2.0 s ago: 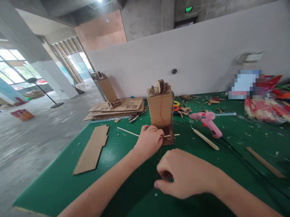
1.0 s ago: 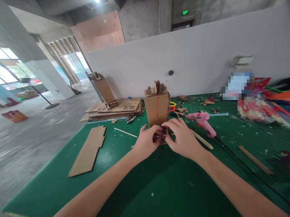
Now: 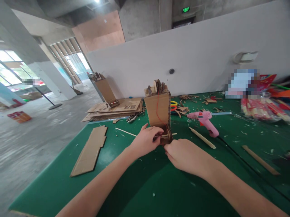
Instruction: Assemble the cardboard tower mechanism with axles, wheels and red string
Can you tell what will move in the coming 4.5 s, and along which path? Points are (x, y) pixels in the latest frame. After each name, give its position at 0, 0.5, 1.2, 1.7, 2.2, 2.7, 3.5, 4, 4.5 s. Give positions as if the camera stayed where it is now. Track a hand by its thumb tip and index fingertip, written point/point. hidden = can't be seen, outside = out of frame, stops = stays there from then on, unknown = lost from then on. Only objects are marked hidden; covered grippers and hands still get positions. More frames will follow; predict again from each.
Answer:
red string: (159, 119) (159, 118) (157, 117) (158, 118) (155, 114) (154, 117) (157, 119) (157, 119) (156, 116)
left hand: (158, 137)/(163, 134) (160, 137)/(160, 140) (160, 138)/(162, 139) (162, 139)/(164, 138) (160, 137)/(160, 120) (160, 139)/(164, 130) (160, 140)/(164, 134) stops
right hand: (169, 150)/(171, 154) (171, 150)/(175, 155) (170, 151)/(177, 156) (168, 141)/(174, 149) (167, 133)/(166, 136) (165, 137)/(164, 136) (167, 143)/(162, 143) (163, 142)/(157, 141) (170, 136)/(165, 136)

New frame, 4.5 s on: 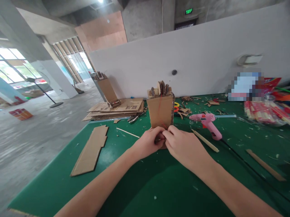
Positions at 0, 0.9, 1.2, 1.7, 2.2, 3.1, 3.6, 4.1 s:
red string: (158, 117) (158, 118) (158, 119) (162, 120) (163, 121) (161, 119) (168, 112) (168, 116)
left hand: (161, 141)/(166, 136) (160, 141)/(166, 141) (157, 141)/(161, 139) (160, 141)/(161, 142) (159, 140)/(159, 143) (161, 141)/(162, 142) (177, 147)/(177, 137) (159, 133)/(147, 140)
right hand: (172, 138)/(167, 137) (189, 162)/(183, 168) (191, 167)/(174, 159) (185, 165)/(169, 155) (178, 170)/(161, 156) (172, 143)/(174, 146) (167, 122)/(167, 112) (174, 135)/(172, 125)

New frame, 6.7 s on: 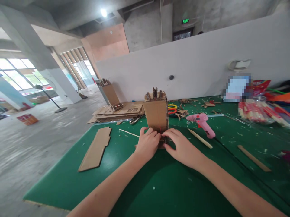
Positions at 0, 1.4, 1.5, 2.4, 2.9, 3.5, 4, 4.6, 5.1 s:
left hand: (157, 141)/(157, 140) (152, 145)/(158, 138) (152, 145)/(158, 137) (155, 137)/(158, 139) (152, 139)/(158, 140) (153, 140)/(160, 143) (155, 136)/(163, 135) (156, 140)/(162, 138) (158, 143)/(160, 143)
right hand: (166, 144)/(161, 138) (159, 135)/(159, 138) (159, 136)/(158, 138) (158, 155)/(158, 147) (154, 153)/(161, 146) (154, 153)/(160, 145) (167, 136)/(169, 140) (166, 141)/(167, 144) (167, 156)/(162, 157)

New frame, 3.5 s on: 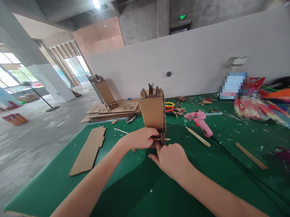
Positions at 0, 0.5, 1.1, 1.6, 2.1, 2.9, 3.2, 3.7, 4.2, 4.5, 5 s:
left hand: (151, 140)/(158, 143) (153, 136)/(161, 134) (154, 141)/(160, 138) (155, 143)/(158, 143) (157, 143)/(155, 141) (158, 141)/(154, 142) (157, 143)/(159, 140) (154, 139)/(157, 142) (154, 141)/(155, 142) stops
right hand: (151, 153)/(157, 145) (165, 136)/(167, 140) (164, 142)/(165, 144) (165, 157)/(160, 158) (161, 160)/(159, 161) (157, 160)/(157, 160) (157, 161)/(158, 160) (158, 160)/(159, 161) (159, 160)/(159, 161) (159, 160)/(159, 161) (159, 162)/(161, 164)

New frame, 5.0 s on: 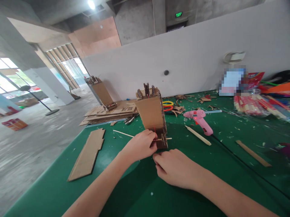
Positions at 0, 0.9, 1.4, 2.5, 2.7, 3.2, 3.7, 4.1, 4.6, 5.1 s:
red string: (155, 132) (157, 134) (157, 133) (155, 127) (155, 128) (157, 137) (156, 136) (156, 135) (158, 133) (159, 133)
left hand: (153, 143)/(154, 144) (154, 142)/(155, 141) (155, 142)/(155, 145) (154, 140)/(160, 133) (155, 139)/(161, 132) (155, 137)/(159, 136) (155, 145)/(158, 143) stops
right hand: (159, 164)/(161, 166) (172, 174)/(176, 179) (172, 174)/(176, 179) (162, 139)/(161, 138) (162, 139)/(162, 139) (159, 152)/(162, 155) (159, 158)/(158, 159) (158, 160)/(157, 162) (158, 163)/(158, 164) (159, 158)/(163, 161)

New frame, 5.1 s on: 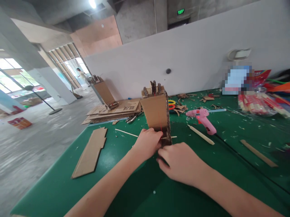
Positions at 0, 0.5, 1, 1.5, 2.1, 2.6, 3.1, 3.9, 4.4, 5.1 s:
red string: (161, 131) (160, 132) (162, 133) (161, 132) (159, 131) (161, 131) (160, 126) (158, 124) (159, 128) (159, 133)
left hand: (159, 141)/(158, 141) (160, 141)/(159, 143) (161, 139)/(165, 138) (160, 137)/(163, 134) (157, 140)/(160, 138) (157, 140)/(161, 140) (159, 140)/(161, 141) (159, 140)/(161, 141) (158, 139)/(160, 135) (158, 137)/(162, 136)
right hand: (161, 157)/(165, 160) (165, 151)/(168, 153) (165, 154)/(166, 152) (165, 136)/(164, 134) (169, 139)/(166, 143) (167, 135)/(164, 138) (165, 136)/(155, 136) (165, 133)/(158, 130) (167, 136)/(160, 135) (165, 137)/(160, 137)

